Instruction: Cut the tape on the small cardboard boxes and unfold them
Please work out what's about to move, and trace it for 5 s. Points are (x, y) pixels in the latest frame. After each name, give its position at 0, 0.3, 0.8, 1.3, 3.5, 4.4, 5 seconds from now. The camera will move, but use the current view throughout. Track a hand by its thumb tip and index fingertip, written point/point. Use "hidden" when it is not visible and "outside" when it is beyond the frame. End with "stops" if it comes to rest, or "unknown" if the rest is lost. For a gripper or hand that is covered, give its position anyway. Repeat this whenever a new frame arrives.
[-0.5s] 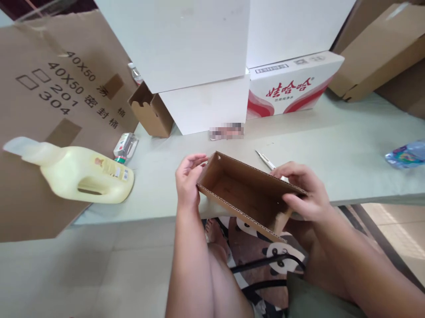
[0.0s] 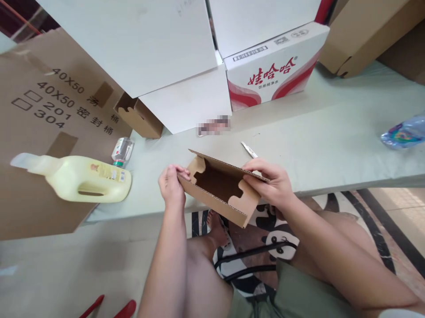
small brown cardboard box: (220, 187) (223, 194) (216, 189) (206, 151) (213, 164) (212, 167) (199, 169)
left hand: (169, 163)/(183, 172) (190, 168)/(183, 161) (181, 167)/(181, 166) (178, 167)/(198, 173) (204, 172)/(210, 160) (200, 176)/(205, 162) (181, 174)/(181, 167)
right hand: (246, 175)/(241, 173) (253, 192)/(237, 189) (269, 166)/(250, 165) (228, 189)/(224, 164) unknown

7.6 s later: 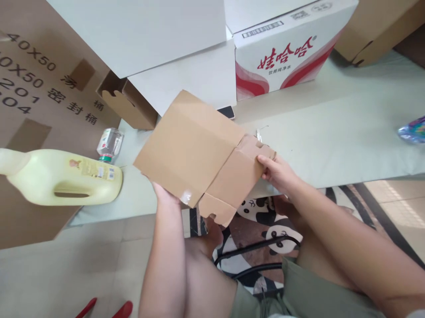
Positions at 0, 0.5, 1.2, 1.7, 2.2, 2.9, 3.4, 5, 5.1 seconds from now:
small brown cardboard box: (203, 159) (275, 141) outside outside hidden hidden hidden hidden hidden
small brown cardboard box: (129, 104) (129, 104) (129, 104) (129, 104) (130, 109) (170, 160) (206, 174) (215, 165) (209, 166)
left hand: (157, 163)/(167, 158) (172, 167)/(175, 167) (175, 164)/(177, 166) (147, 178)/(153, 180) (128, 186)/(128, 196) (104, 195)/(110, 193) (134, 175)/(153, 170) (202, 173)/(204, 174) (179, 162)/(181, 154)
right hand: (256, 155)/(255, 155) (333, 156)/(338, 156) (404, 70)/(410, 59) (200, 132)/(198, 127) (116, 114)/(126, 114) (151, 153)/(165, 164) (215, 167)/(224, 144) (225, 179)/(217, 173) (225, 180)/(217, 176)

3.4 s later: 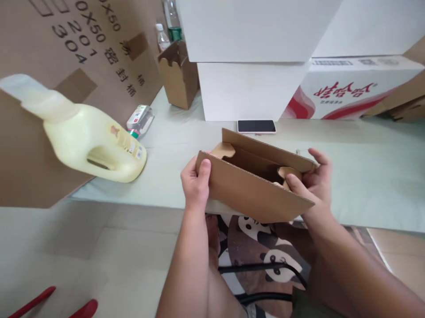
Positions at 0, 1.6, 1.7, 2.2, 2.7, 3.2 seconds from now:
small brown cardboard box: (256, 178) (258, 171) (262, 171) (252, 182) (258, 181) (261, 180)
white utility knife: (302, 167) (302, 167) (302, 167) (303, 166) (323, 166) (340, 198)
left hand: (206, 158)/(214, 159) (248, 175)/(244, 177) (233, 158)/(228, 151) (234, 161)/(234, 152) (237, 161)/(236, 151) (241, 161)/(239, 151)
right hand: (286, 174)/(302, 153) (301, 190)/(290, 181) (301, 191)/(288, 183) (295, 170)/(298, 161) (323, 173)/(314, 160) (337, 193)/(298, 183)

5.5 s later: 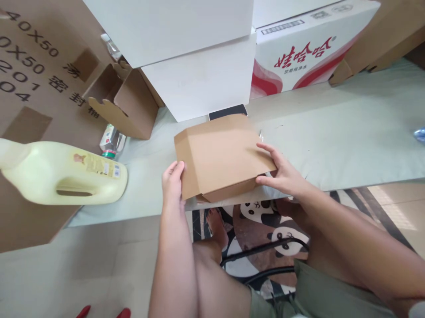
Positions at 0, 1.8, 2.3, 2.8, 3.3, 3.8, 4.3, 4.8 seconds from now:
small brown cardboard box: (224, 157) (211, 163) (227, 161) outside outside hidden hidden hidden
small brown cardboard box: (125, 106) (125, 106) (125, 106) (125, 106) (125, 106) (130, 130) (134, 152) (209, 169)
left hand: (183, 160)/(182, 165) (169, 164)/(173, 165) (200, 197)/(199, 175) (210, 183)/(215, 163) (192, 180)/(201, 163) (152, 174)/(164, 173) (127, 187)/(133, 190) (158, 163)/(174, 152)
right hand: (253, 178)/(254, 146) (269, 148)/(271, 140) (287, 151)/(281, 153) outside (279, 118)/(277, 110) unknown

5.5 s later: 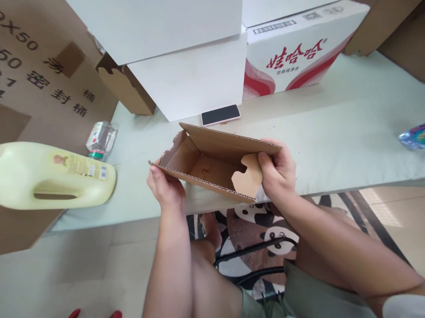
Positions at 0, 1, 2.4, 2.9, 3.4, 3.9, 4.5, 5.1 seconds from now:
small brown cardboard box: (214, 164) (216, 171) (210, 149) (191, 172) (189, 172) (192, 165) (192, 165) (195, 167)
white utility knife: (244, 157) (244, 157) hidden (244, 149) (242, 154) (239, 179) (243, 190) hidden
left hand: (148, 167)/(168, 151) (169, 161)/(175, 155) (196, 170)/(196, 182) (171, 170)/(177, 157) (172, 169)/(179, 156) (180, 168)/(178, 156) (180, 168)/(180, 156) (176, 168)/(176, 156)
right hand: (262, 152)/(257, 144) (266, 162)/(253, 150) (231, 169)/(224, 152) (240, 161)/(237, 154) (249, 161)/(243, 155) (245, 185)/(231, 191) (250, 191)/(233, 204) unknown

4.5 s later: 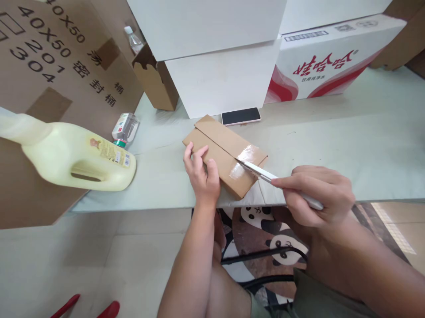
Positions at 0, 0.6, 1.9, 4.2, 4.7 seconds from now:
small brown cardboard box: (224, 156) (225, 158) (256, 139) (255, 175) (256, 219)
white utility knife: (279, 183) hidden hidden (331, 152) (331, 152)
left hand: (208, 159)/(207, 149) (204, 159)/(203, 148) (216, 161)/(219, 155) (236, 218)/(218, 207) (203, 228)/(205, 216)

